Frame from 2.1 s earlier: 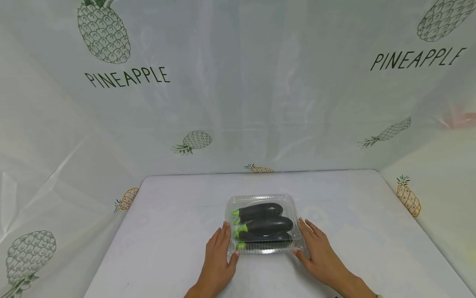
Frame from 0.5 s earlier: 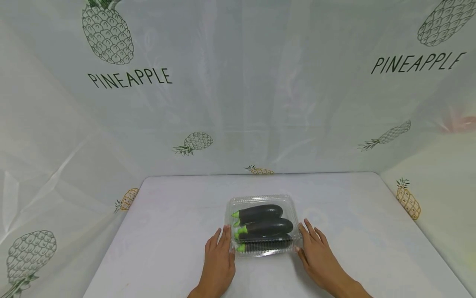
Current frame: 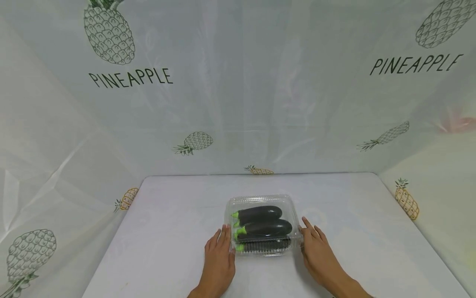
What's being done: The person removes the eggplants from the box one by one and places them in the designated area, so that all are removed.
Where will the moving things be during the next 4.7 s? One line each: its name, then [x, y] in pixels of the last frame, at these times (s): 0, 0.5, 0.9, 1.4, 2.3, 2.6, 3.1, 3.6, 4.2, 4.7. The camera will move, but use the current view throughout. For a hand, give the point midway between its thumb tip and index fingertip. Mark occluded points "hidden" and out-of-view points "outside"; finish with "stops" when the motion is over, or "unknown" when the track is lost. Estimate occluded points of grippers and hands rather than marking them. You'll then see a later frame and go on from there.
left hand: [232, 243] [231, 241] [228, 236] [225, 230] [227, 238] [227, 240] [227, 244] [227, 247] [226, 253] [227, 255]
right hand: [305, 243] [303, 238] [303, 230] [304, 216] [303, 197] [302, 191] [298, 187] [295, 186] [292, 192] [290, 198]

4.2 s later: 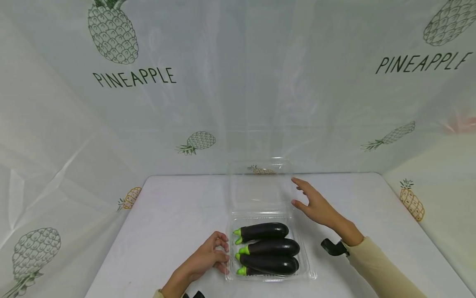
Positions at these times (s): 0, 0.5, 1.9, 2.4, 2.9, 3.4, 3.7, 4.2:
right hand: [296, 192] [293, 198] [293, 200] [285, 216] [280, 233] [281, 241] stops

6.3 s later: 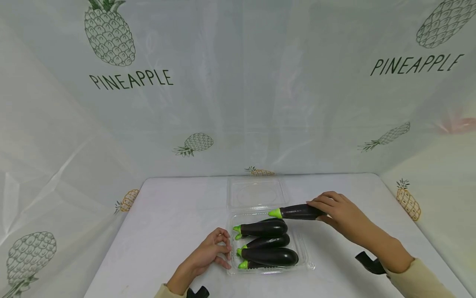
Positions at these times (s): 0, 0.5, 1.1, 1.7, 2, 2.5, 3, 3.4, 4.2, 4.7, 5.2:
dark purple eggplant: [300, 212] [315, 201] [321, 196] [323, 197] [320, 198] [315, 198] stops
right hand: [313, 214] [329, 204] [337, 199] [338, 200] [334, 201] [329, 199] [328, 198] [328, 198] [320, 202] [300, 213] [285, 233]

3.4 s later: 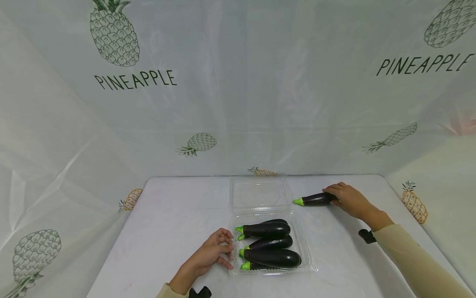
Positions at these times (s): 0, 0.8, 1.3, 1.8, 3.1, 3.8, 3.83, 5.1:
dark purple eggplant: [265, 229] [265, 229] [265, 229] [265, 229] [266, 231] [274, 225] [275, 224] [328, 208]
right hand: [332, 199] [324, 203] [303, 215] [288, 235] [283, 234] [293, 225] [294, 225] [348, 212]

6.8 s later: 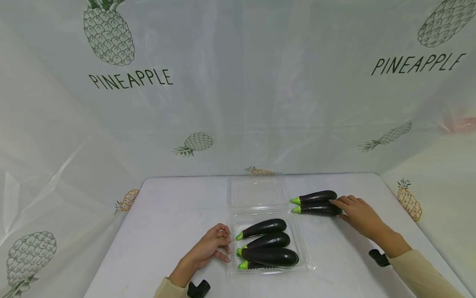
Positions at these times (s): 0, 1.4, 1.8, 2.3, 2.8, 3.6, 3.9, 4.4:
dark purple eggplant: [270, 257] [270, 257] [268, 256] [268, 249] [294, 225] [324, 218] [326, 218] [329, 225]
right hand: [339, 212] [281, 252] [278, 261] [283, 252] [306, 228] [337, 223] [343, 224] [346, 228]

